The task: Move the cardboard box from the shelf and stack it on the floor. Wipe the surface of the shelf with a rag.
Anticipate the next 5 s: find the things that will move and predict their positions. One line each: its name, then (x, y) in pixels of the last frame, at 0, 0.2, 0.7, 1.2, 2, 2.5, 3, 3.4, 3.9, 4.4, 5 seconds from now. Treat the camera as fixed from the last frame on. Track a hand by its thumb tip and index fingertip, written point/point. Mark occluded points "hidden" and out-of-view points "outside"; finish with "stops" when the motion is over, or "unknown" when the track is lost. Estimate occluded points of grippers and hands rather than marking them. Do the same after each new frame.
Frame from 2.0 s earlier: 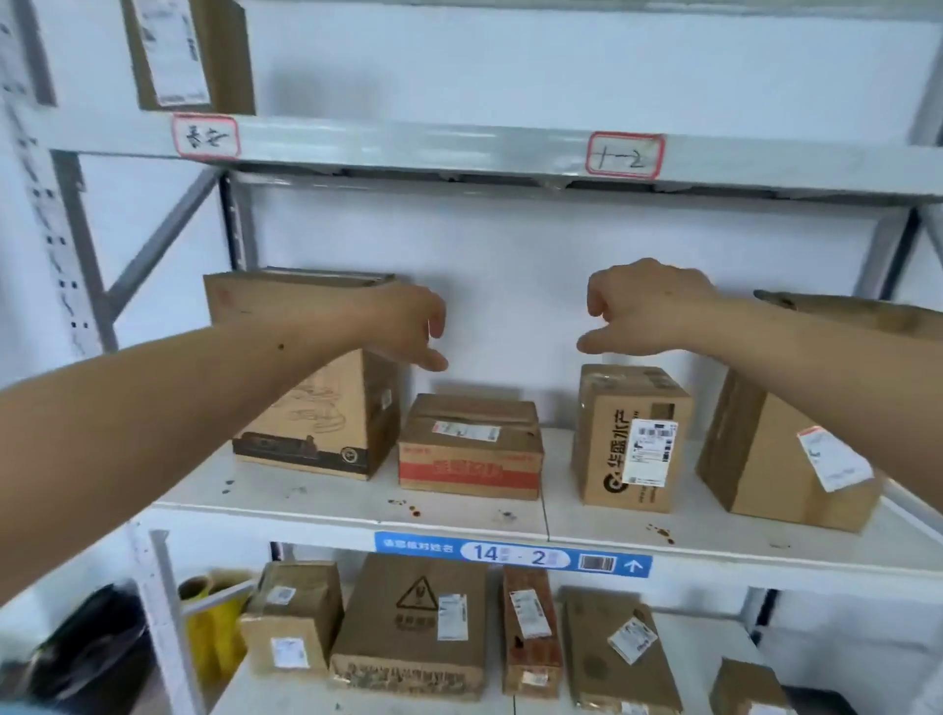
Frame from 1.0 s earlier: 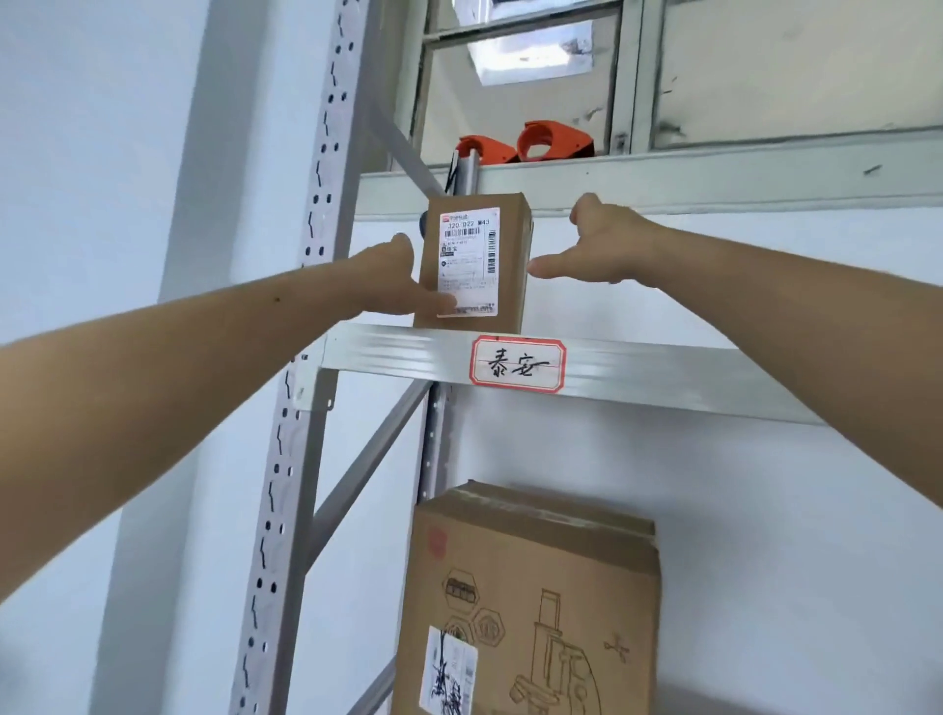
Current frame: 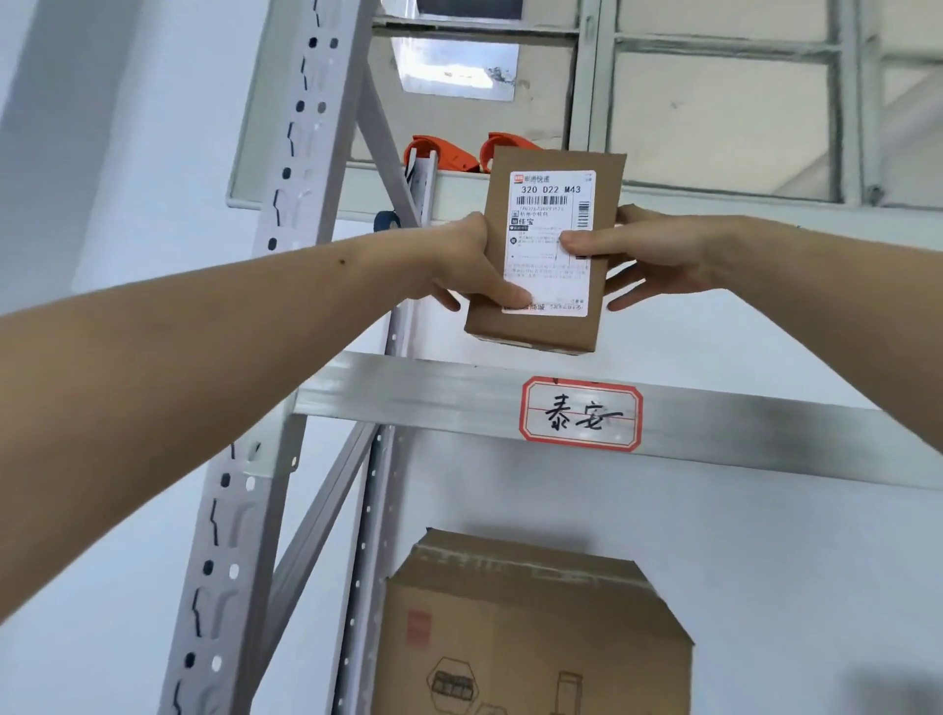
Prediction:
small cardboard box with white shipping label: (545, 248) (680, 226) outside hidden hidden hidden hidden hidden hidden hidden hidden
left hand: (530, 304)/(501, 249) (654, 296)/(623, 235) outside unknown
right hand: (563, 251)/(573, 242) (698, 229)/(705, 209) unknown

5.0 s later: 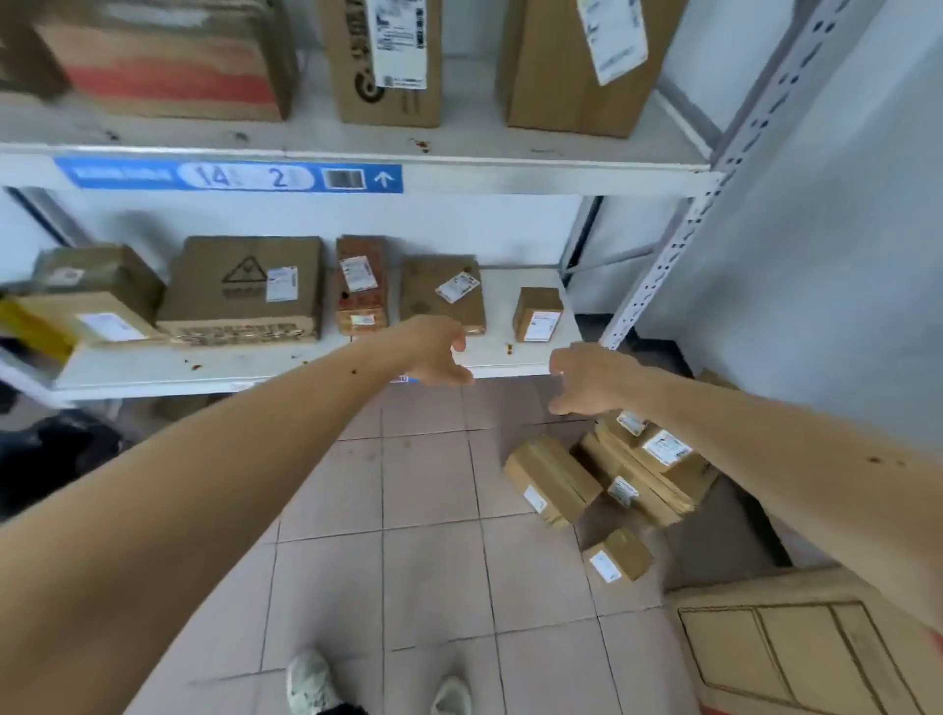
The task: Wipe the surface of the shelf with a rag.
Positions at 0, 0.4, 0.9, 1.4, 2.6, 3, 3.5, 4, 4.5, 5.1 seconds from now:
green rag: hidden outside outside outside outside outside (30, 460) (59, 453) (42, 448) outside
round trash bin with black liner: (52, 460) (52, 460) (52, 460) (52, 460) (52, 460) (52, 460) (52, 460) (47, 473) (48, 474) outside
left hand: (471, 375)/(462, 348) (142, 418)/(138, 392) outside outside outside outside outside (8, 516)/(0, 533) (20, 517)/(24, 522) outside
right hand: (551, 404)/(553, 374) (248, 409)/(252, 374) outside outside outside outside (23, 455)/(38, 455) (55, 442)/(62, 444) (33, 435)/(45, 438) outside

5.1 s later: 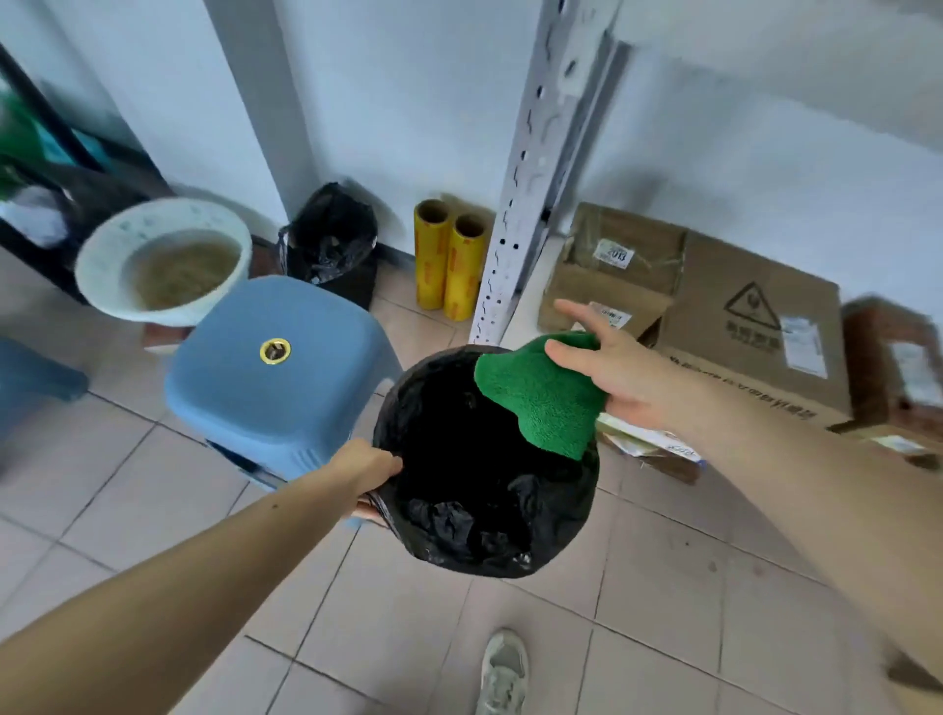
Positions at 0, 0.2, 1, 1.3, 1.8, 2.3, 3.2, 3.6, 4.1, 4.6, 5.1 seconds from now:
green rag: (545, 392) (692, 343) hidden hidden hidden hidden hidden hidden hidden hidden hidden
round trash bin with black liner: (485, 460) (519, 455) hidden hidden hidden hidden hidden hidden hidden hidden hidden
left hand: (400, 467)/(391, 473) (394, 424)/(381, 435) unknown
right hand: (545, 348)/(543, 309) (665, 262)/(628, 246) unknown

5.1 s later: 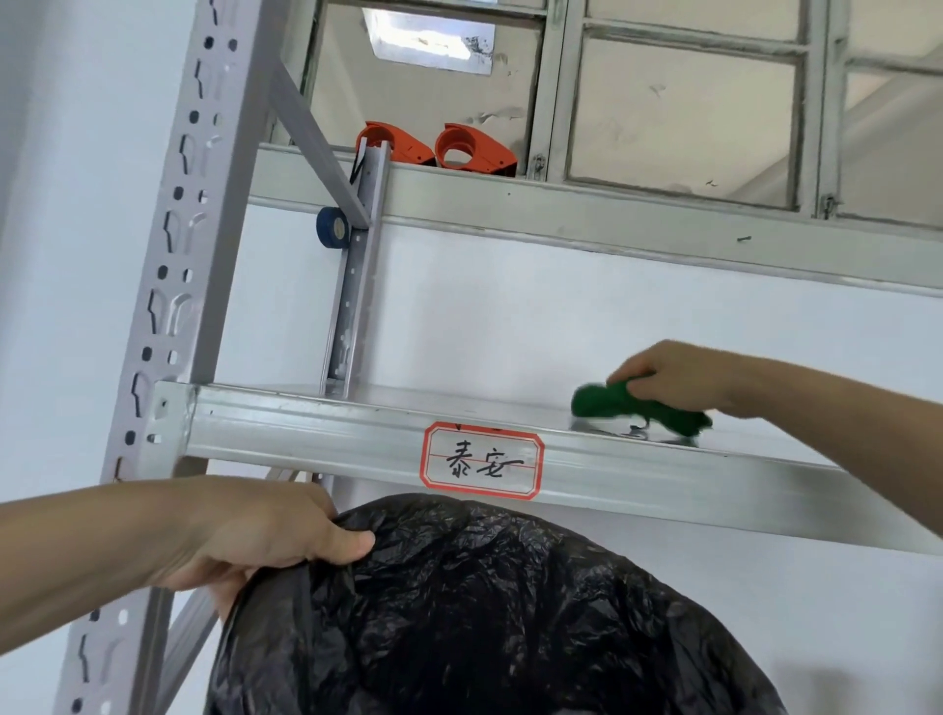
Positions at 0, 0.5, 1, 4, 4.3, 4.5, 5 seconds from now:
green rag: (637, 407) (588, 428) (538, 410) outside outside outside outside
round trash bin with black liner: (486, 619) (534, 623) (497, 600) hidden outside outside outside
left hand: (380, 559)/(356, 587) (436, 564)/(420, 578) (397, 560)/(382, 576) unknown
right hand: (635, 389)/(607, 401) (602, 421)/(553, 411) (544, 397)/(519, 402) outside outside outside outside

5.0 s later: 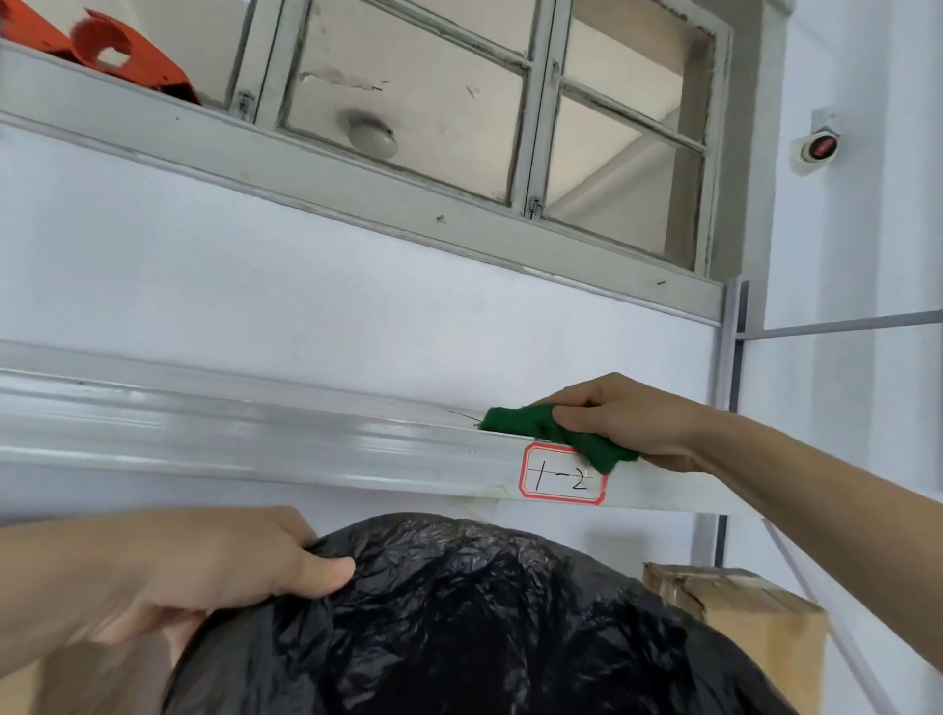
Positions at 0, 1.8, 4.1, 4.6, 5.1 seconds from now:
green rag: (553, 431) (863, 434) (757, 472) (772, 417) (716, 456)
round trash bin with black liner: (464, 627) (756, 625) (755, 604) (758, 599) (761, 594)
left hand: (381, 593)/(354, 597) (695, 611)/(632, 628) (676, 560)/(626, 578) unknown
right hand: (558, 417)/(529, 425) (841, 408)/(850, 413) (756, 455)/(731, 441) (773, 392)/(751, 380) (707, 440)/(685, 449)

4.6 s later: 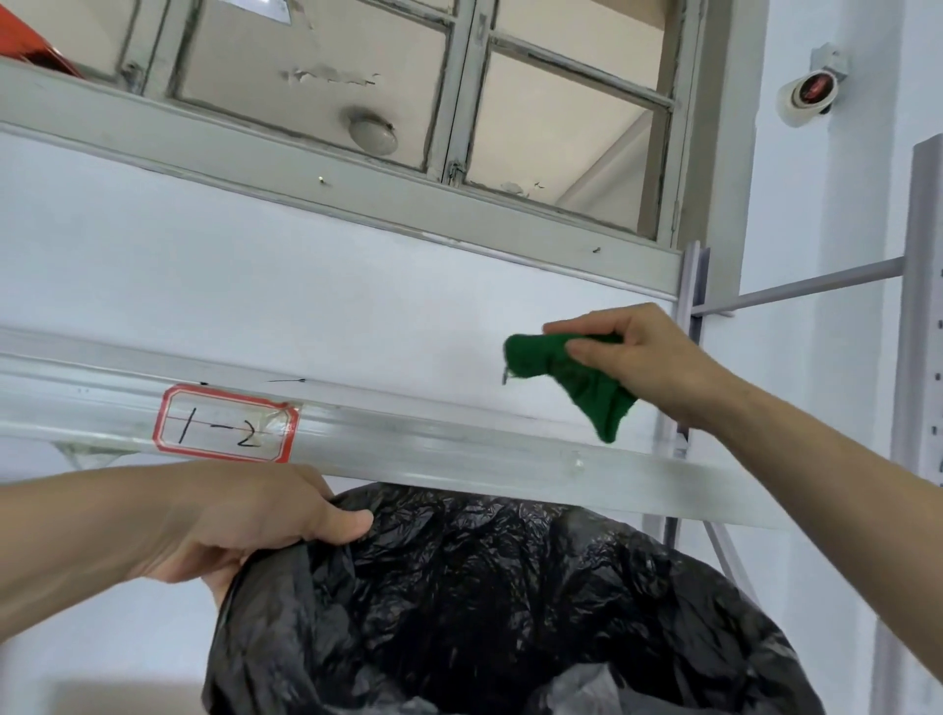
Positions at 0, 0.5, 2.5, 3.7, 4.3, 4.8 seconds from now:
green rag: (575, 374) (505, 422) (500, 417) hidden hidden hidden
round trash bin with black liner: (472, 600) (446, 591) (351, 606) hidden hidden hidden
right hand: (574, 342)/(551, 328) (492, 402)/(470, 413) (495, 402)/(468, 404) unknown

